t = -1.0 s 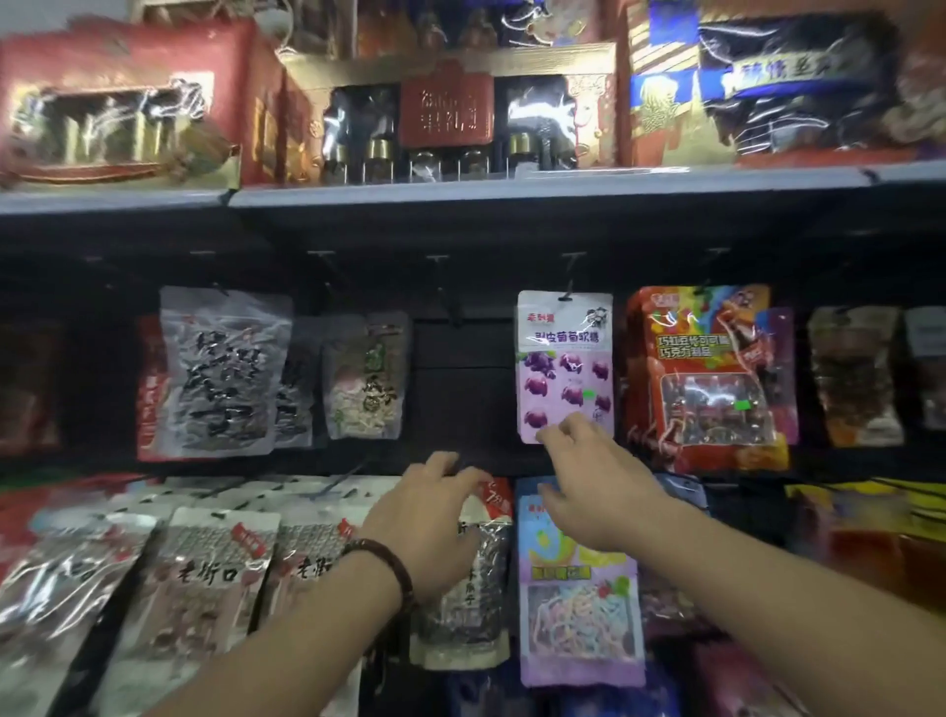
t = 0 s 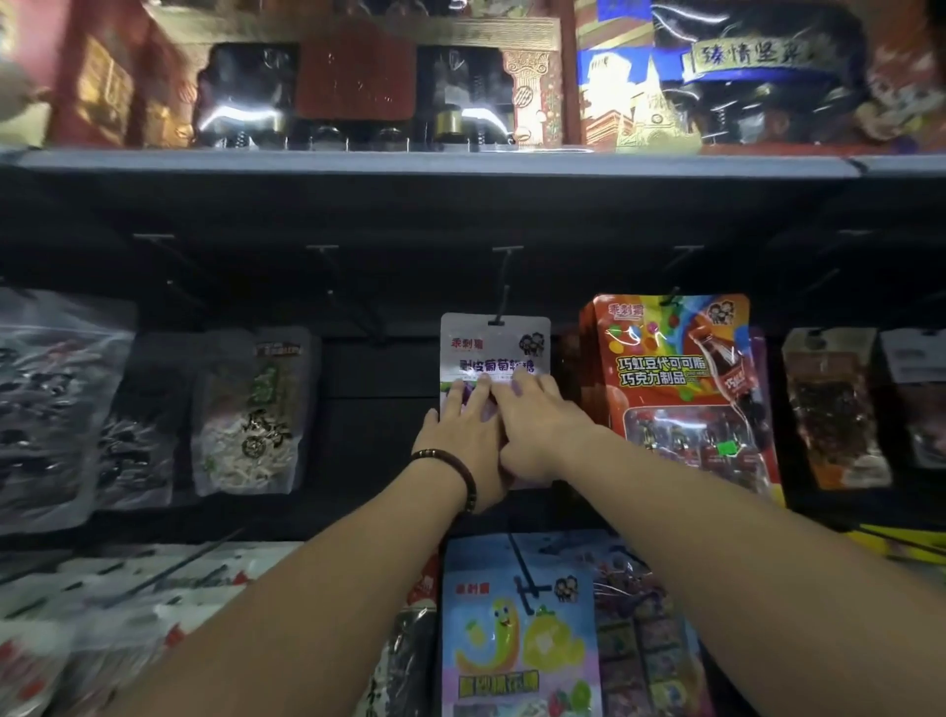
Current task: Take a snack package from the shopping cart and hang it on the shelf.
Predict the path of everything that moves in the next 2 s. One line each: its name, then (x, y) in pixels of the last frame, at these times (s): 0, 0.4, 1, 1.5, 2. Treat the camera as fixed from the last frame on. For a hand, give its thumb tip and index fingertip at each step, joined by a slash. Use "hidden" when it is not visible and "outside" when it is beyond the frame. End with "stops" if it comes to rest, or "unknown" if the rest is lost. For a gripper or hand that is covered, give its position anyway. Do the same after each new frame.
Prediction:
orange chocolate candy packet: (681, 408) (681, 408) (677, 406) (653, 409) (645, 408)
left hand: (525, 479)/(506, 384) (512, 480)/(505, 406) (668, 469)/(677, 372) (646, 472)/(636, 390) (647, 473)/(637, 405)
right hand: (504, 453)/(497, 379) (510, 459)/(497, 386) (675, 438)/(681, 362) (652, 435)/(650, 372) (655, 457)/(650, 388)

